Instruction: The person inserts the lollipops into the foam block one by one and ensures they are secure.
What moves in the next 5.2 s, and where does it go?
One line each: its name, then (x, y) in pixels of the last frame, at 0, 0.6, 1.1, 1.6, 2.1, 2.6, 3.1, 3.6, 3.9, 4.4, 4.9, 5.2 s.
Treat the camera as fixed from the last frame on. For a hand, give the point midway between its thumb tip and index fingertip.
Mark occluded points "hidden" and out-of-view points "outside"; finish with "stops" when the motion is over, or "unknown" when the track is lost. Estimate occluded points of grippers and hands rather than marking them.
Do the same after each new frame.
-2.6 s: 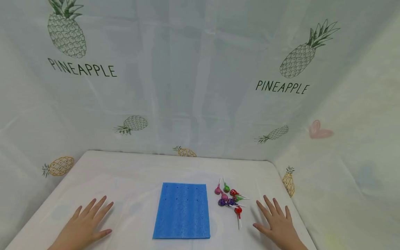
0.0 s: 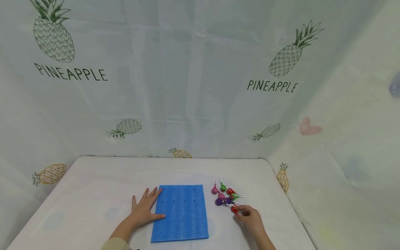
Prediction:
red lollipop: (234, 210) (234, 210) (233, 209) (235, 209) (237, 209) (233, 206) (214, 202) (199, 192) (193, 187) (184, 185) (177, 184) (175, 182)
right hand: (237, 217) (235, 216) (237, 214) (238, 210) (239, 212) (234, 208) (215, 205) (199, 194) (193, 188) (183, 186) (176, 187) (174, 185)

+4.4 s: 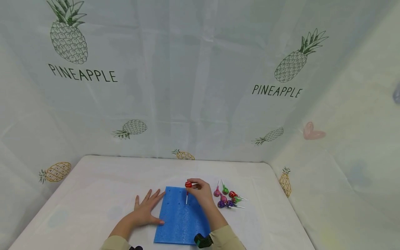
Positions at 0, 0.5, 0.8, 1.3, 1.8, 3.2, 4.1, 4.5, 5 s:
red lollipop: (188, 185) (182, 185) (179, 182) (177, 181) (177, 180) (175, 181) stops
left hand: (164, 210) (162, 214) (165, 214) (169, 204) (172, 201) stops
right hand: (187, 187) (180, 188) (179, 185) (177, 184) (176, 183) (174, 183) (172, 185) (172, 185) (177, 187)

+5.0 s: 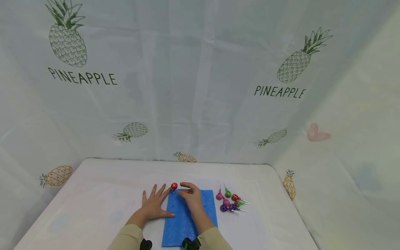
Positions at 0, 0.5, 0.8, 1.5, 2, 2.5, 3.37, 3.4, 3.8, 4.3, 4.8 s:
purple lollipop: (223, 208) (223, 208) (223, 208) (223, 208) (224, 208) (222, 209) (221, 210) (221, 210) (219, 206) (212, 201) (202, 197)
right hand: (179, 190) (194, 195) (204, 200) (223, 212) (225, 214) (222, 215) (221, 214) (221, 214) (220, 209) (213, 203) (201, 199)

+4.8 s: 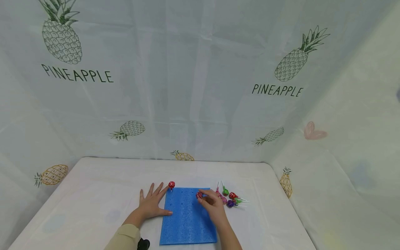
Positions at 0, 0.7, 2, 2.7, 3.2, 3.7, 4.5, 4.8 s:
purple lollipop: (199, 196) (190, 184) (184, 183) stops
right hand: (199, 197) (189, 186) (184, 185) stops

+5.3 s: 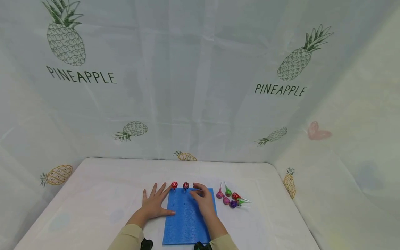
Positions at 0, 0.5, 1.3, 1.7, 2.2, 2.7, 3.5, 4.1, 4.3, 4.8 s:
right hand: (192, 190) (204, 194) (219, 202) (223, 206) (224, 205) (226, 205) (224, 207) (220, 208) stops

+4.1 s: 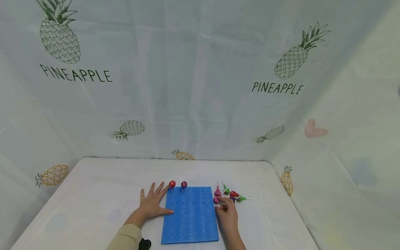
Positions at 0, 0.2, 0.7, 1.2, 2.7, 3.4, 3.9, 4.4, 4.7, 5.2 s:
pink lollipop: (217, 200) (216, 200) (216, 201) (217, 203) (223, 201) (215, 191) (205, 189) (204, 189) stops
right hand: (218, 206) (218, 206) (218, 206) (219, 206) (223, 205) (216, 193) (205, 192) (203, 192) stops

